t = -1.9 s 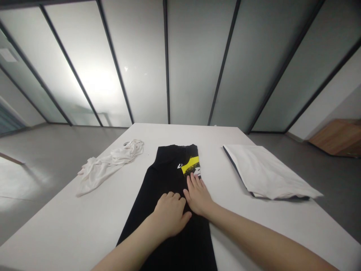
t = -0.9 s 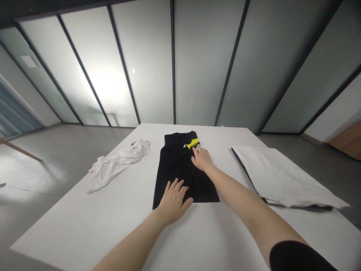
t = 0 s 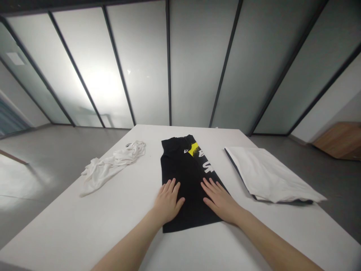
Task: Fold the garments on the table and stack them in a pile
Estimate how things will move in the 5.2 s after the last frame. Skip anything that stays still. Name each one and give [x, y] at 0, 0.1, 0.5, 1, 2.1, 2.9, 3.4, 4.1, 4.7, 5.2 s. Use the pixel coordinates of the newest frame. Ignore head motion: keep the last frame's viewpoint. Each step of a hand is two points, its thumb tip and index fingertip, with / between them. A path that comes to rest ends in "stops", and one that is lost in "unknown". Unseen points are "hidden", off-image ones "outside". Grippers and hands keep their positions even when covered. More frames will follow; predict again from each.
black T-shirt with yellow and white print: [188, 172] [188, 172] [192, 174] [194, 175] [196, 181] [197, 184] [194, 186] [189, 189] [196, 189] [196, 186]
left hand: [183, 198]/[180, 183] [183, 195]/[180, 183] [182, 193]/[185, 191] [169, 185]/[170, 180] [161, 170]/[161, 169] [168, 179]/[166, 173] [159, 176]/[159, 175] [155, 166]/[155, 166] [162, 153]/[162, 154] [170, 161]/[172, 162]
right hand: [203, 197]/[199, 183] [205, 199]/[200, 184] [214, 187]/[210, 178] [176, 255]/[179, 236] [203, 250]/[194, 262] [198, 258]/[185, 268] outside outside [232, 247]/[225, 255] [228, 234]/[222, 226]

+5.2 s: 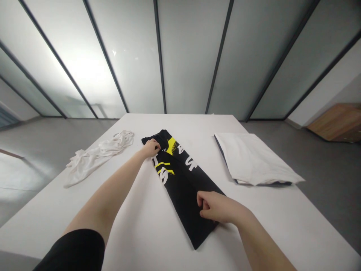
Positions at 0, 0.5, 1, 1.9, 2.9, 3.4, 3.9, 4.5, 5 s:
black T-shirt with yellow and white print: [182, 173] [181, 173] [182, 173] [180, 170] [178, 161] [176, 159] [171, 150] [170, 152] [168, 162]
left hand: [158, 150]/[160, 151] [162, 149]/[164, 149] [165, 152]/[163, 149] [170, 152]/[164, 145] [173, 152]/[167, 144] [177, 154]/[170, 146] [172, 147]/[168, 139] [173, 152]/[167, 146] [173, 152]/[168, 148]
right hand: [206, 215]/[202, 208] [209, 212]/[208, 205] [210, 199]/[208, 199] [172, 199]/[170, 183] [169, 206]/[166, 188] [172, 203]/[169, 189] [170, 212]/[162, 200] [175, 200]/[167, 195] [167, 220]/[155, 219]

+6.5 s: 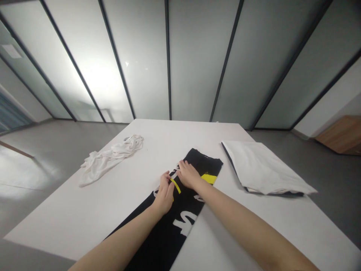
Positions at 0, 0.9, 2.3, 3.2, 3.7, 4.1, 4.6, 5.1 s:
left hand: [170, 183]/[172, 179] [181, 192]/[183, 189] [186, 198]/[183, 181] [184, 196]/[182, 181] [184, 196]/[183, 181] [184, 197]/[183, 181] [183, 195]/[185, 179] [184, 195]/[186, 181]
right hand: [178, 169]/[179, 160] [197, 149]/[199, 149] [185, 157]/[187, 153] [185, 177]/[186, 166] [184, 177]/[186, 166] unknown

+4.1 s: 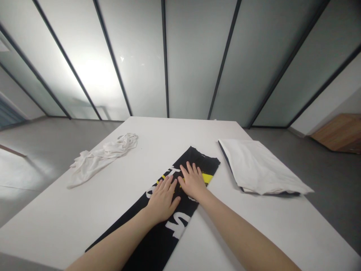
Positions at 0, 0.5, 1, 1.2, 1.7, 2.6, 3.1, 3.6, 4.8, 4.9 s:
black T-shirt with yellow and white print: [175, 203] [175, 203] [174, 203] [174, 204] [174, 203] [173, 190] [176, 175] [176, 175] [176, 157] [176, 157]
left hand: [178, 198]/[177, 181] [178, 196]/[179, 179] [179, 196]/[181, 181] [178, 196]/[180, 182] [179, 197]/[180, 181] [179, 183]/[175, 170] [182, 176]/[176, 164] [171, 225]/[172, 199] [171, 202]/[171, 195] [172, 199]/[172, 197]

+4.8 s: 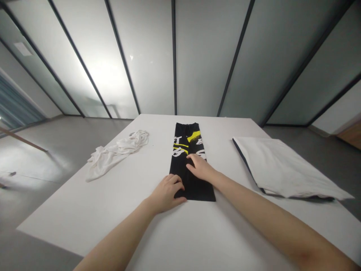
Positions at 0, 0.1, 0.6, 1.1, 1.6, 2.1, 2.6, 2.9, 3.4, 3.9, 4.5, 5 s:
black T-shirt with yellow and white print: [189, 154] [189, 154] [189, 154] [189, 154] [189, 155] [189, 155] [189, 155] [189, 156] [190, 159] [190, 206] stops
left hand: [186, 199]/[185, 193] [186, 197]/[186, 195] [185, 188]/[188, 190] [190, 202]/[192, 201] [188, 201]/[190, 195] [189, 197]/[190, 196] [186, 191]/[188, 190] [170, 190]/[180, 187] [174, 192]/[176, 193] [179, 187]/[180, 184] [178, 184]/[178, 177] [174, 177]/[172, 170]
right hand: [188, 165]/[186, 159] [191, 181]/[189, 171] [200, 184]/[199, 187] [202, 185]/[200, 189] [196, 200]/[193, 195] [196, 199]/[194, 195] [208, 193]/[199, 188] [208, 188]/[201, 183] [212, 195]/[206, 195] [204, 195]/[198, 191] [203, 192]/[199, 192] [205, 181]/[204, 180]

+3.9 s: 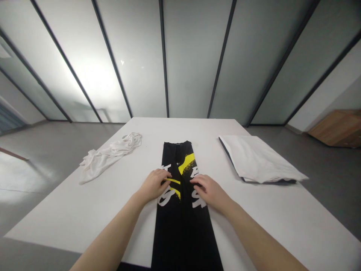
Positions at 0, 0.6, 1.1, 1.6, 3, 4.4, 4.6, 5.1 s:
black T-shirt with yellow and white print: [182, 199] [182, 200] [182, 200] [181, 197] [181, 160] [183, 168] stops
left hand: [171, 183]/[173, 180] [170, 180]/[171, 174] [167, 174]/[165, 168] [167, 147]/[164, 151] [171, 164]/[168, 160] [180, 172]/[180, 175] [182, 178]/[184, 168] [175, 165]/[176, 160]
right hand: [194, 187]/[189, 184] [193, 185]/[190, 186] [195, 176]/[195, 176] [189, 152]/[193, 155] [193, 167]/[192, 161] [184, 174]/[184, 175] [183, 177]/[181, 166] [185, 173]/[185, 163]

